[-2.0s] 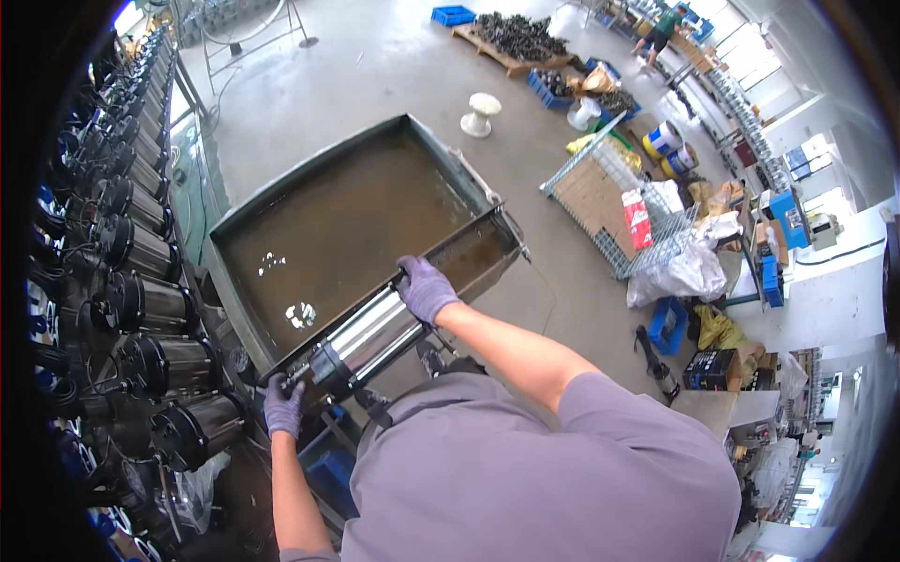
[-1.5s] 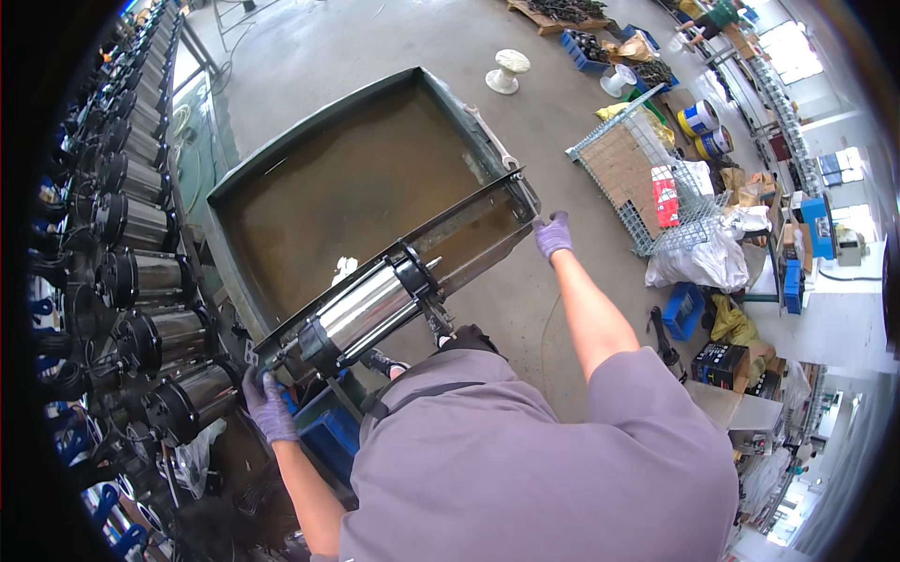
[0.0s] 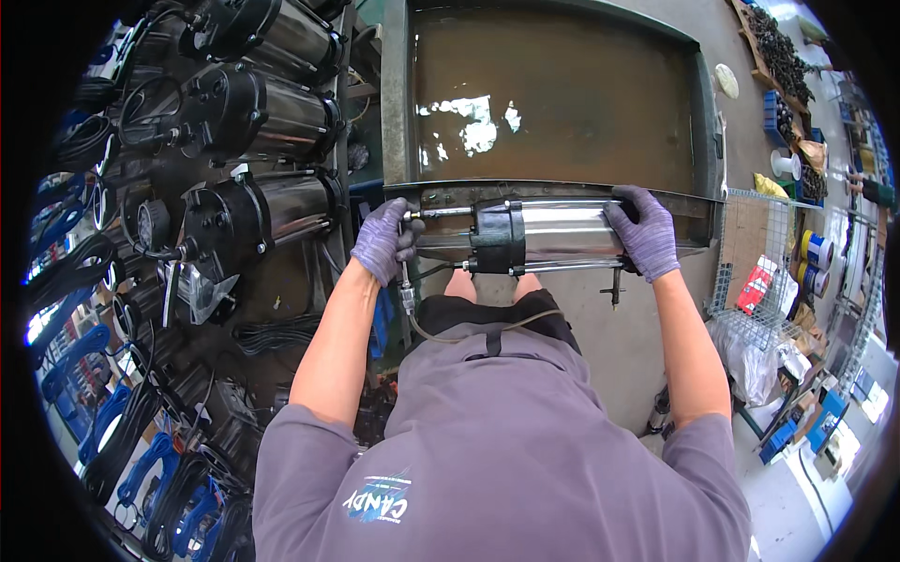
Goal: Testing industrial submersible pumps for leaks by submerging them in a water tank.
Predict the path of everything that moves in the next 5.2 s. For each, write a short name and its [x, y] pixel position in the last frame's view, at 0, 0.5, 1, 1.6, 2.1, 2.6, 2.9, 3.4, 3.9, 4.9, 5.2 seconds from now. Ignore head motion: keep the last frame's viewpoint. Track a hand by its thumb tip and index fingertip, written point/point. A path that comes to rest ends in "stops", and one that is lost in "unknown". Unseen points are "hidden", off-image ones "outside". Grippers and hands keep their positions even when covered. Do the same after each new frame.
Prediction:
steel submersible pump with black end caps: [551, 235] [550, 237] [551, 235] [577, 241] [605, 247] [562, 229] [569, 236] [569, 236] [571, 216] [561, 132] [550, 129]
metal air chuck on hose: [405, 260] [407, 258] [407, 259] [515, 287] [689, 289] [726, 240] [715, 211] [718, 219] stops
left hand: [400, 198]/[410, 207] [405, 199]/[415, 210] [404, 198]/[414, 208] [471, 178]/[470, 193] [576, 241]/[564, 197] [469, 267]/[437, 212] [408, 279]/[393, 262] [445, 306]/[448, 325] [420, 236]/[425, 263] [460, 109]/[449, 119] [458, 122]/[448, 127]
right hand: [611, 207]/[617, 192] [611, 206]/[617, 191] [610, 205]/[617, 191] [677, 231]/[665, 216] [669, 311]/[657, 293] [720, 243]/[711, 239] [709, 215]/[709, 218] [616, 301]/[620, 279] [633, 272]/[632, 259] [622, 124]/[621, 117] [608, 126]/[617, 117]

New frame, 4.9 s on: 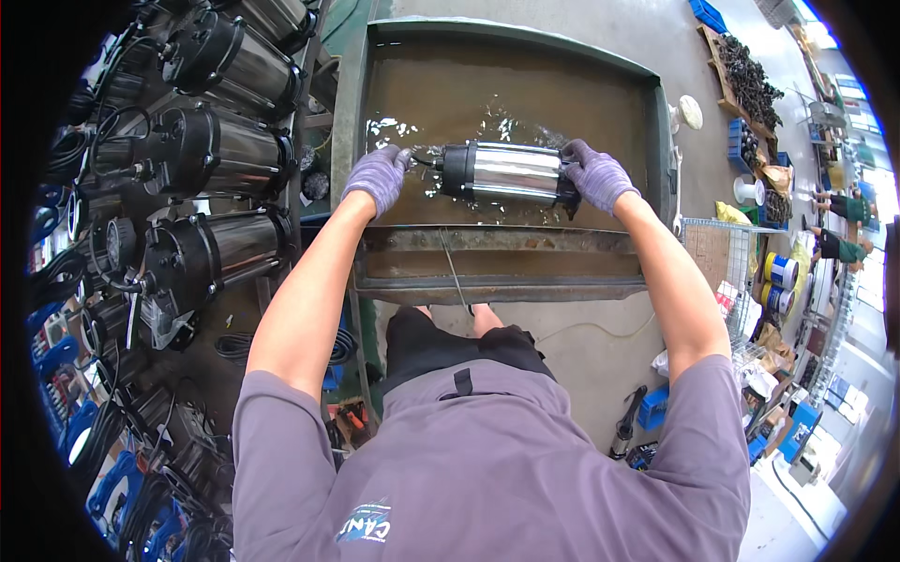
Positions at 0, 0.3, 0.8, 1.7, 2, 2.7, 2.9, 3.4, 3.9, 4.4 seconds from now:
steel submersible pump with black end caps: [509, 173] [499, 169] [502, 170] [498, 168] [493, 170] [489, 170] [488, 172] [492, 171] [497, 170] [501, 170]
left hand: [409, 151]/[399, 160] [407, 163]/[398, 168] [392, 177]/[386, 174] [383, 175]/[373, 177] [379, 176]/[369, 179] [375, 180]/[367, 182] [375, 181]/[368, 183] [376, 183]/[369, 184] [383, 181]/[374, 185] [387, 181]/[377, 185]
right hand: [569, 165]/[570, 157] [557, 166]/[567, 157] [565, 177]/[565, 157] [641, 182]/[642, 183] [638, 179]/[638, 186] stops

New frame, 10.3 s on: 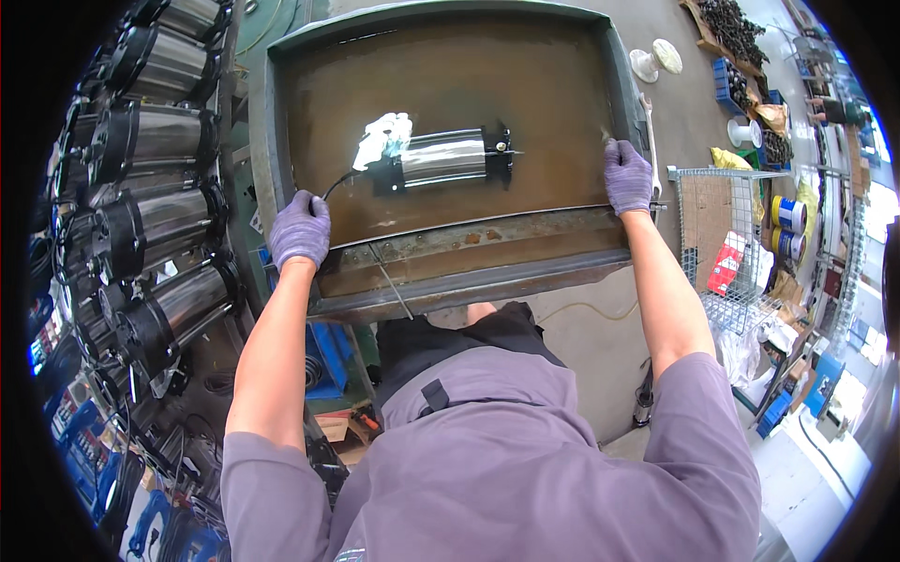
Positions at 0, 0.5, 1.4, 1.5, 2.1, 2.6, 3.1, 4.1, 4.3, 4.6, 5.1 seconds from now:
metal air chuck on hose: [655, 215] [654, 227] [650, 248] [655, 239] [576, 155] [501, 142] [501, 144] [529, 143] [645, 171] [659, 244] [652, 243]
right hand: [608, 140]/[614, 152] [608, 142]/[616, 153] [655, 224]/[647, 239] [670, 208]/[658, 219] [562, 158]/[574, 147] [502, 149]/[506, 137] [502, 151]/[506, 140] [529, 145]/[533, 132] [639, 170]/[641, 158] [651, 233]/[658, 233] [647, 188]/[656, 191]

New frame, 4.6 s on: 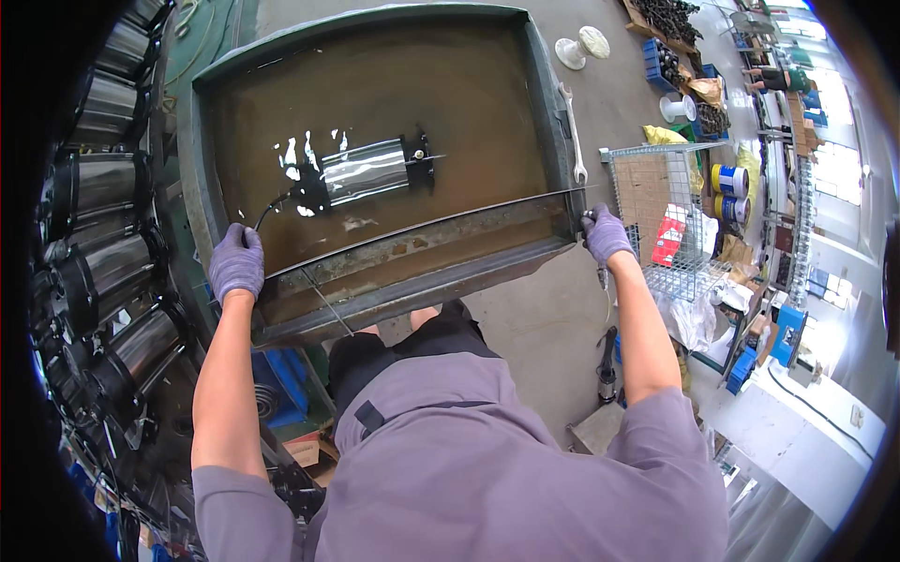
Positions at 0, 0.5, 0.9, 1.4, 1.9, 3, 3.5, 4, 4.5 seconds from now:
metal air chuck on hose: [591, 228] [578, 230] [583, 209] stops
right hand: [582, 218]/[589, 216] [570, 175]/[582, 177] [513, 147]/[520, 155] [515, 150]/[522, 158] [516, 150]/[524, 158] [518, 148]/[527, 156] [517, 150]/[527, 153] [426, 165]/[419, 152] [418, 166]/[428, 161]

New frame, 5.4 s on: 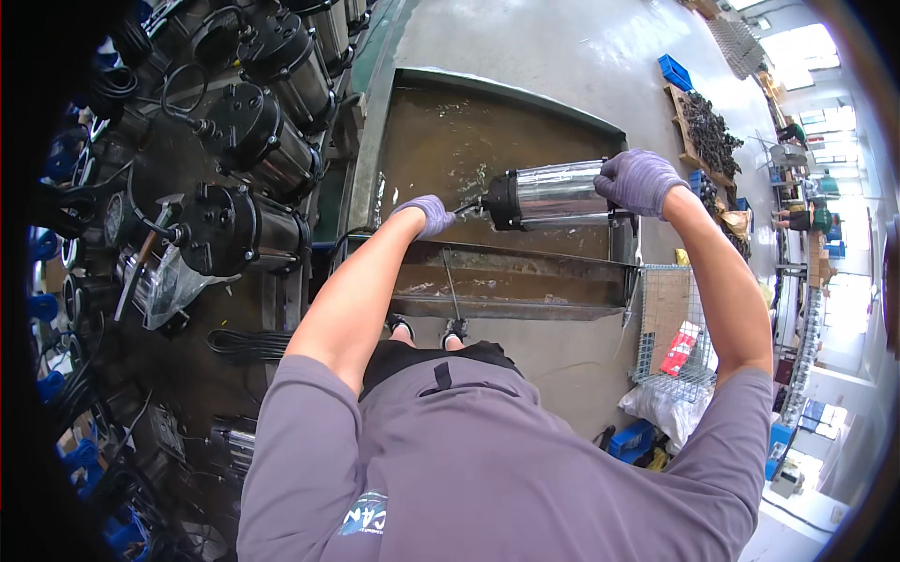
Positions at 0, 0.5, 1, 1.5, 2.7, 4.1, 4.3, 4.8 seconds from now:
steel submersible pump with black end caps: [555, 195] [532, 237] [503, 242] [495, 224] [497, 291] [489, 287] stops
left hand: [455, 215]/[435, 215] [414, 186]/[415, 217] [374, 188]/[373, 219] [381, 172]/[380, 197] [387, 278]/[387, 305] [398, 309]/[394, 304] [380, 276]/[363, 257] [397, 243]/[391, 253]
right hand: [604, 184]/[616, 192] [595, 244]/[599, 242] [555, 191]/[558, 195] [535, 165]/[544, 180] [556, 286]/[555, 282] [550, 307]/[553, 305] [553, 302]/[557, 302] [560, 269]/[562, 258]

